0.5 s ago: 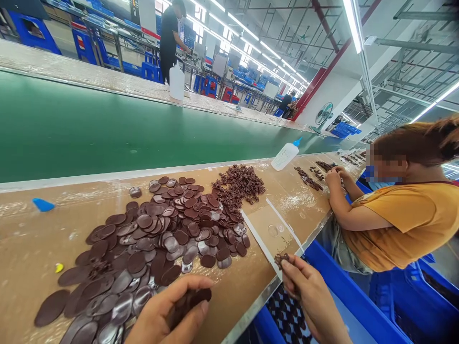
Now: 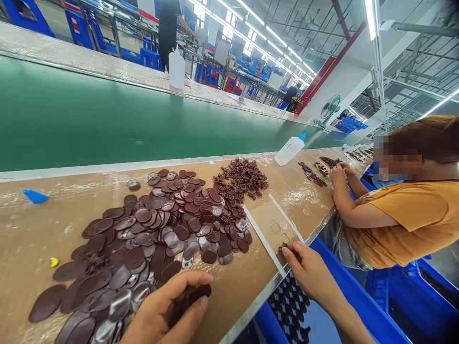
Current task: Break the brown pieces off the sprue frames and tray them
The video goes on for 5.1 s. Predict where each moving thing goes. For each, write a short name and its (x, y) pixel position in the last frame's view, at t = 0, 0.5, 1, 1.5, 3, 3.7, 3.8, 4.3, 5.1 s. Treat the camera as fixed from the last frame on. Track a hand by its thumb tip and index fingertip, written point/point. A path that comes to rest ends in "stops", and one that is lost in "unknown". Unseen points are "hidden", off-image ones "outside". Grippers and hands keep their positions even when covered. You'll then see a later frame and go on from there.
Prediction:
small brown molded plastic piece: (285, 249) (283, 246) (283, 246) (286, 266) (210, 301) (200, 295) (199, 297) (199, 297) (205, 291)
handful of brown oval discs: hidden hidden (189, 302) (190, 305) (188, 298) (182, 318) (182, 319) (180, 323) (184, 312)
right hand: (283, 247)/(284, 260) (283, 248)/(283, 255) (282, 247)/(283, 254) (289, 259)/(290, 277) (209, 309)/(206, 305) (203, 305)/(198, 303) (203, 305)/(198, 305) (205, 304)/(198, 298) (210, 301)/(203, 293)

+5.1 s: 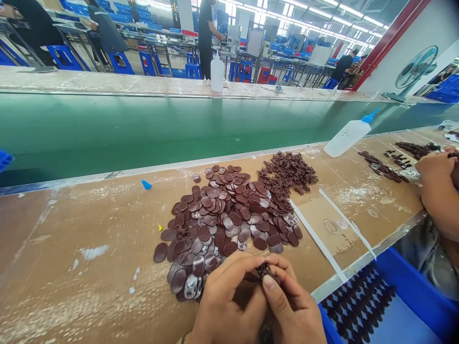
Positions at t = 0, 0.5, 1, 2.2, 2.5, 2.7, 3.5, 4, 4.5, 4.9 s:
small brown molded plastic piece: (263, 270) (273, 273) (272, 273) (277, 286) (278, 287) (277, 285) (274, 284) (274, 276) (274, 271) (271, 270)
handful of brown oval discs: (248, 282) (253, 284) (251, 285) hidden hidden hidden hidden hidden (257, 277) (257, 274)
left hand: (259, 281)/(270, 268) (269, 286)/(279, 268) (264, 285)/(279, 267) (267, 294)/(287, 281) (270, 296)/(287, 281) (265, 293)/(283, 279) (265, 290)/(282, 278) (262, 283)/(275, 269) (263, 281)/(275, 267) (261, 279)/(272, 266)
right hand: (268, 279)/(260, 272) (277, 278)/(268, 268) (275, 281)/(263, 271) (276, 280)/(280, 291) (277, 281)/(282, 294) (277, 278)/(284, 297) (271, 276)/(283, 295) (270, 286)/(269, 289) (274, 274)/(275, 298) (271, 273)/(270, 298)

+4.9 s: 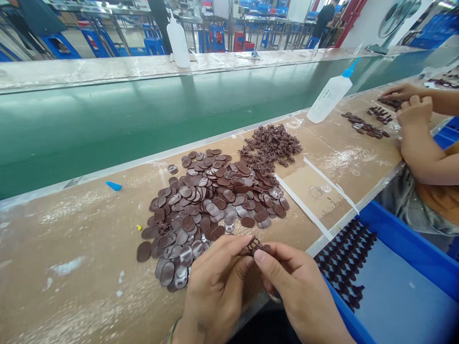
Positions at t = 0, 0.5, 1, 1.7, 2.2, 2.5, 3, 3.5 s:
handful of brown oval discs: (242, 254) (239, 262) (237, 264) (238, 262) (237, 262) (236, 261) (238, 256) (237, 253)
right hand: (255, 250)/(257, 273) (255, 250)/(260, 276) (257, 251)/(260, 276) (256, 250)/(259, 273) (255, 248)/(260, 272) (255, 247)/(261, 269) (258, 246)/(262, 266) (261, 243)/(259, 261)

